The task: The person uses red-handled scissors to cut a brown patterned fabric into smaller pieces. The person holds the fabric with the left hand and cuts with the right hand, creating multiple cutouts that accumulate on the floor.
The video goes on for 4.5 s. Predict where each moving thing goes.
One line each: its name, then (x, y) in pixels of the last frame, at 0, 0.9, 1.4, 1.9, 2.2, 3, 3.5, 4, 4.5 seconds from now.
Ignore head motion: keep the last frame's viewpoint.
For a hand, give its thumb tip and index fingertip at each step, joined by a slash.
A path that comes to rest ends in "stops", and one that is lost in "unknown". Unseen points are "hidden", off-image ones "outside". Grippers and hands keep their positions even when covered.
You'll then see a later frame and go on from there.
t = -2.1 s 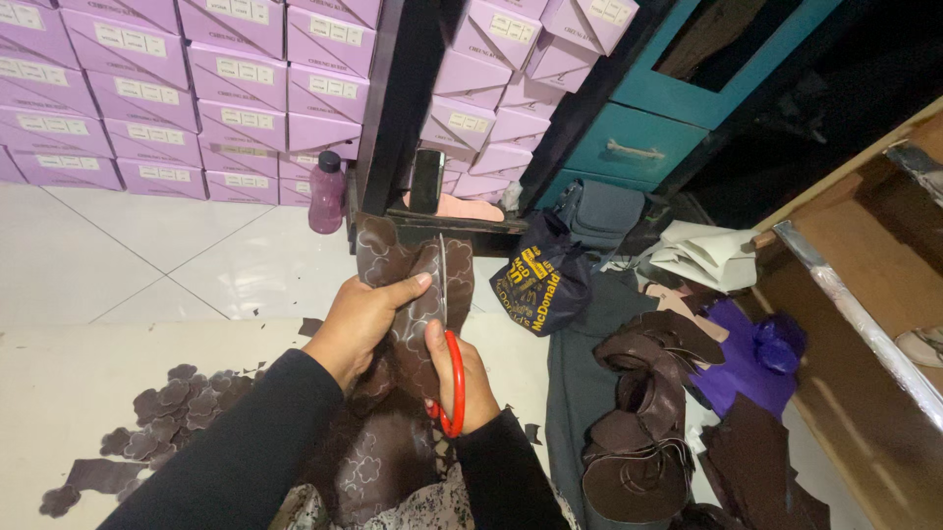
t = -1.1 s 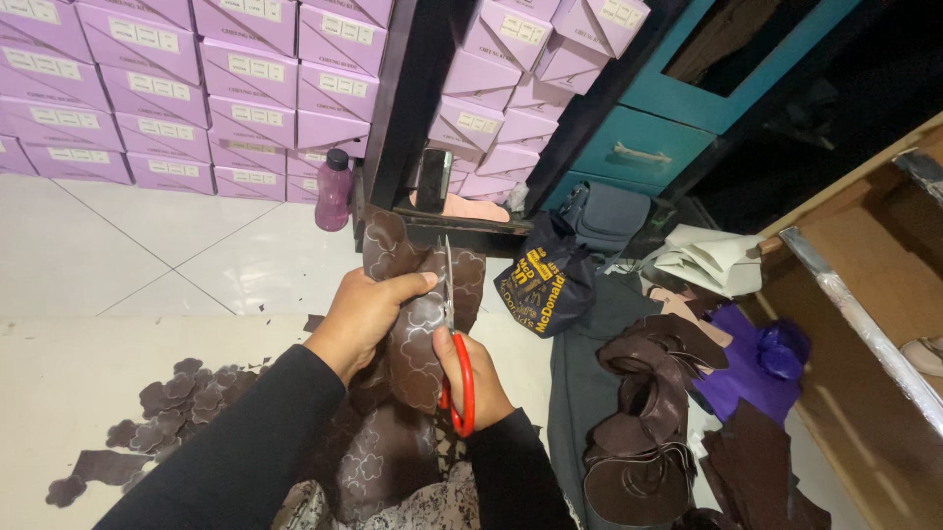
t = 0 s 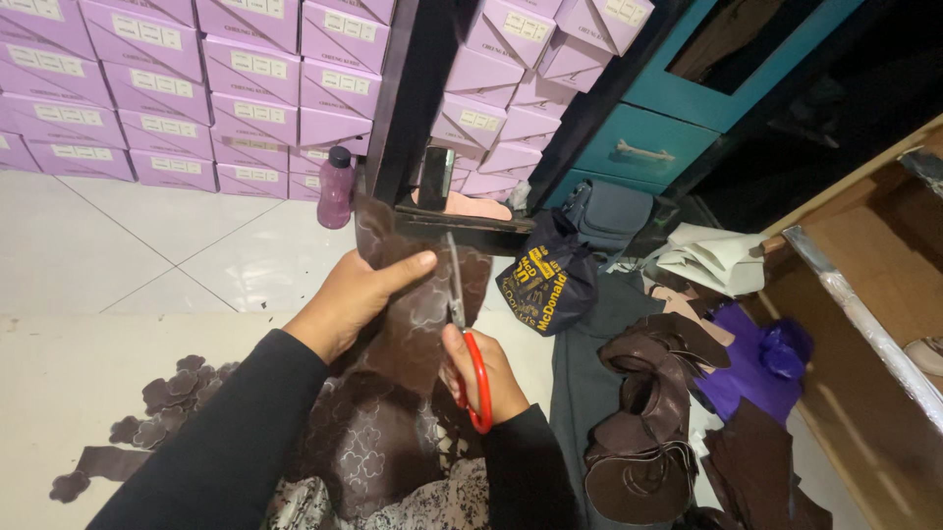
left hand: (417, 267)/(422, 267) (436, 278)/(438, 275) (432, 275)/(435, 271) stops
right hand: (452, 329)/(456, 367) (446, 328)/(416, 352) (450, 330)/(417, 347) (447, 328)/(412, 338) (445, 327)/(416, 350) (442, 323)/(408, 348) (442, 321)/(410, 350) (446, 325)/(411, 349) (438, 321)/(420, 357)

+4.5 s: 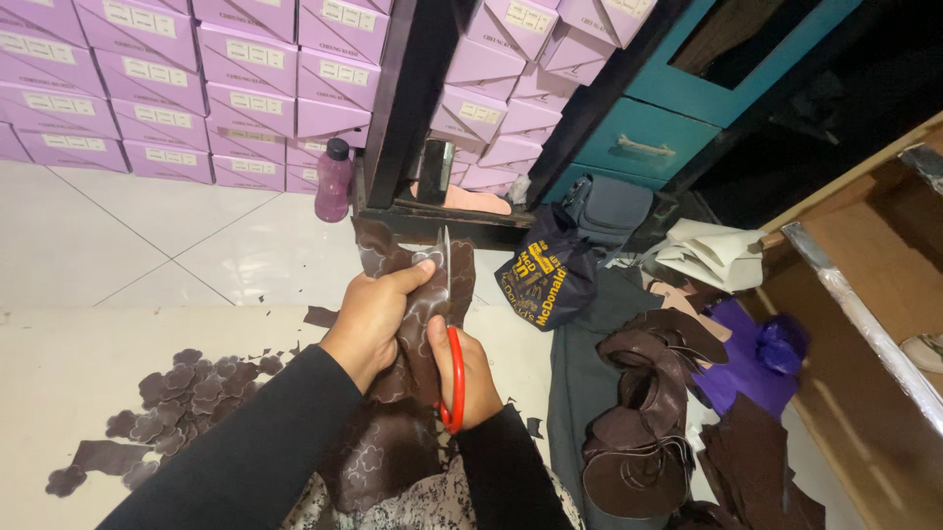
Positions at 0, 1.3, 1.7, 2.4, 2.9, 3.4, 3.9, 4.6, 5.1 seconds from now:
red-handled scissors: (451, 330) (455, 326) (453, 329) (467, 324) (515, 313) (493, 307) (491, 315) (456, 330) (458, 332)
brown flower-patterned fabric piece: (418, 305) (412, 304) (396, 304) (402, 295) (432, 289) (443, 234) (400, 197) (409, 201) (409, 197)
left hand: (426, 265)/(431, 263) (421, 269)/(423, 270) (412, 273)/(410, 274) (418, 257)/(424, 256) (414, 282)/(436, 273) (423, 271)/(424, 268) (418, 259)/(408, 239) (425, 267)/(422, 244) (427, 265)/(422, 236)
right hand: (437, 316)/(419, 352) (446, 322)/(428, 356) (438, 325)/(446, 361) (426, 339)/(422, 318) (467, 312)/(475, 276) (458, 311)/(466, 292) (463, 312)/(467, 326) (442, 332)/(438, 359) (445, 331)/(451, 365)

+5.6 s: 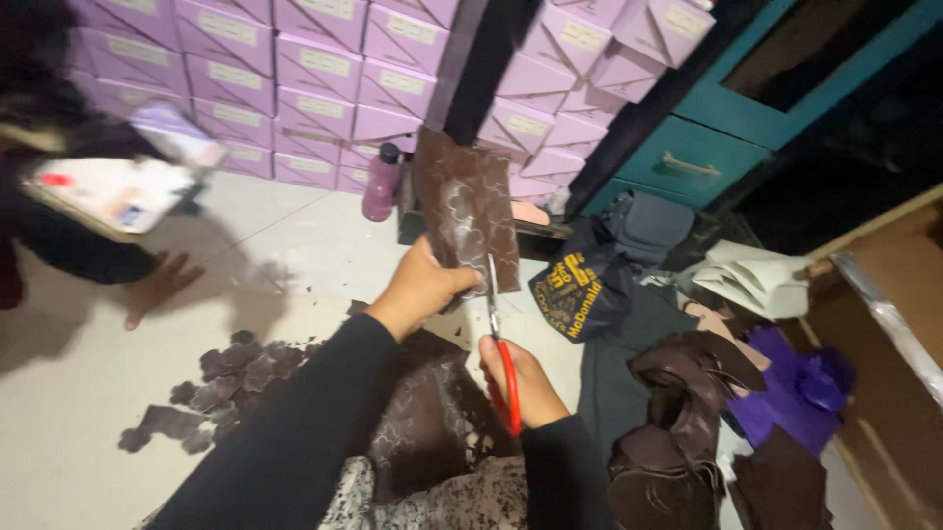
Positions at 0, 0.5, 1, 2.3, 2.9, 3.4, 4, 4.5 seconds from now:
red-handled scissors: (498, 339) (501, 343) (516, 356) (523, 359) (517, 357) (515, 354) (508, 353) (508, 351)
brown flower-patterned fabric piece: (467, 213) (477, 223) (483, 240) (493, 241) (482, 222) (471, 211) (474, 220) (479, 227)
left hand: (479, 274)/(471, 244) (483, 283)/(471, 250) (500, 295)/(500, 284) (507, 300)/(507, 281) (498, 290)/(500, 273) (493, 283)/(496, 269) (489, 286)/(491, 277) (494, 294)/(494, 278)
right hand: (487, 339)/(487, 371) (489, 344)/(488, 376) (507, 355)/(495, 388) (505, 364)/(508, 388) (503, 361)/(492, 374) (504, 351)/(500, 384) (496, 351)/(492, 381) (494, 345)/(494, 381)

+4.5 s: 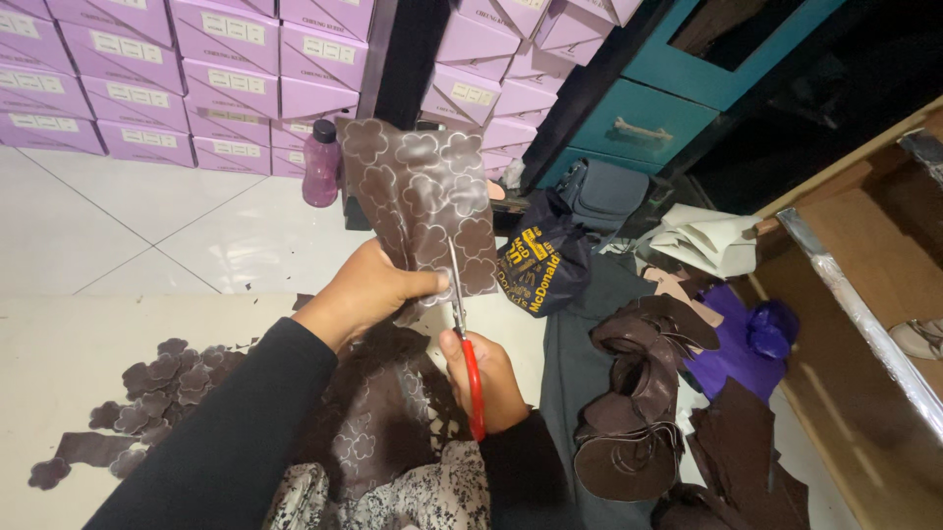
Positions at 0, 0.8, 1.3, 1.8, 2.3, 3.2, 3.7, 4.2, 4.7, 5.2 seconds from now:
brown flower-patterned fabric piece: (423, 209) (440, 212) (445, 215) (448, 215) (430, 208) (449, 222) (426, 245) (431, 246) (437, 250) (429, 255)
left hand: (444, 280)/(443, 263) (445, 269)/(448, 248) (448, 268)/(446, 246) (448, 268)/(441, 244) (444, 252)/(438, 229) (455, 273)/(453, 251) (435, 268)/(440, 252) (438, 266)/(439, 249) (444, 269)/(445, 253) (442, 277)/(445, 266)
right hand: (449, 333)/(452, 370) (455, 331)/(451, 365) (458, 330)/(450, 366) (464, 336)/(447, 363) (457, 331)/(450, 368) (466, 323)/(456, 365) (450, 330)/(441, 363) (450, 335)/(444, 369) (455, 328)/(452, 370) (453, 328)/(451, 371)

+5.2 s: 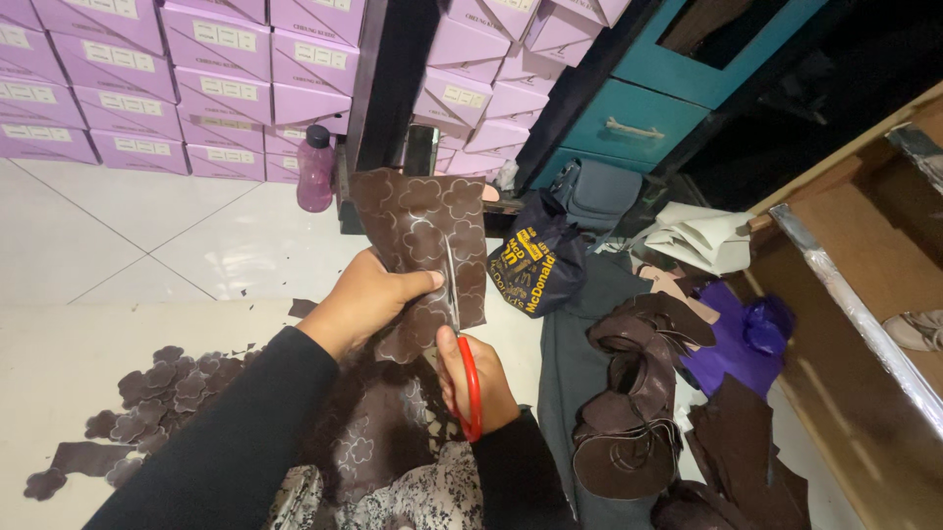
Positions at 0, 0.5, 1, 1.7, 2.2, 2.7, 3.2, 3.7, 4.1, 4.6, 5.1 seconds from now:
brown flower-patterned fabric piece: (423, 258) (434, 259) (436, 262) (425, 261) (429, 263) (426, 261) (428, 264) (428, 270) (423, 289) stops
left hand: (435, 279)/(439, 268) (439, 267)/(438, 259) (438, 272)/(438, 262) (431, 265)/(433, 260) (436, 270)/(435, 261) (434, 265)/(435, 257) (438, 269)/(436, 262) (431, 261)/(438, 258) (430, 272)/(434, 257) (432, 268)/(436, 255) (431, 258)/(428, 245)

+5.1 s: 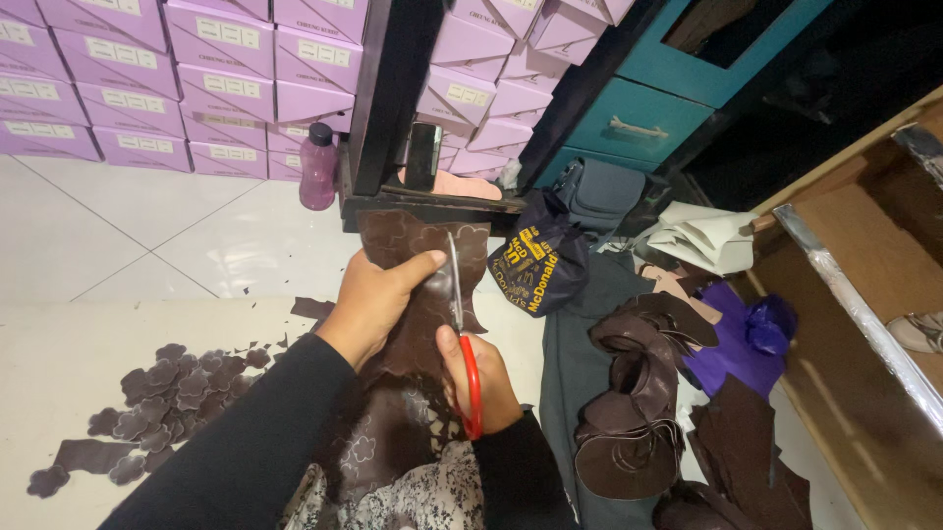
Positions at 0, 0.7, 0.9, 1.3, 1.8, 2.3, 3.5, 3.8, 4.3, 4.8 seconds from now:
brown flower-patterned fabric piece: (424, 290) (433, 297) (434, 300) (437, 303) (432, 301) (428, 299) (424, 307) (425, 312) stops
left hand: (435, 257)/(432, 244) (445, 267)/(441, 251) (448, 270)/(443, 254) (449, 270)/(445, 253) (446, 266)/(444, 254) (441, 267)/(439, 253) (436, 266)/(427, 258) (442, 275)/(438, 264) (442, 270)/(437, 259) (442, 271)/(438, 256)
right hand: (447, 331)/(450, 369) (447, 331)/(450, 368) (448, 329)/(441, 358) (455, 327)/(449, 368) (454, 326)/(446, 369) (450, 329)/(447, 366) (447, 338)/(447, 365) (448, 333)/(440, 362) (444, 323)/(427, 354) (448, 324)/(416, 342)

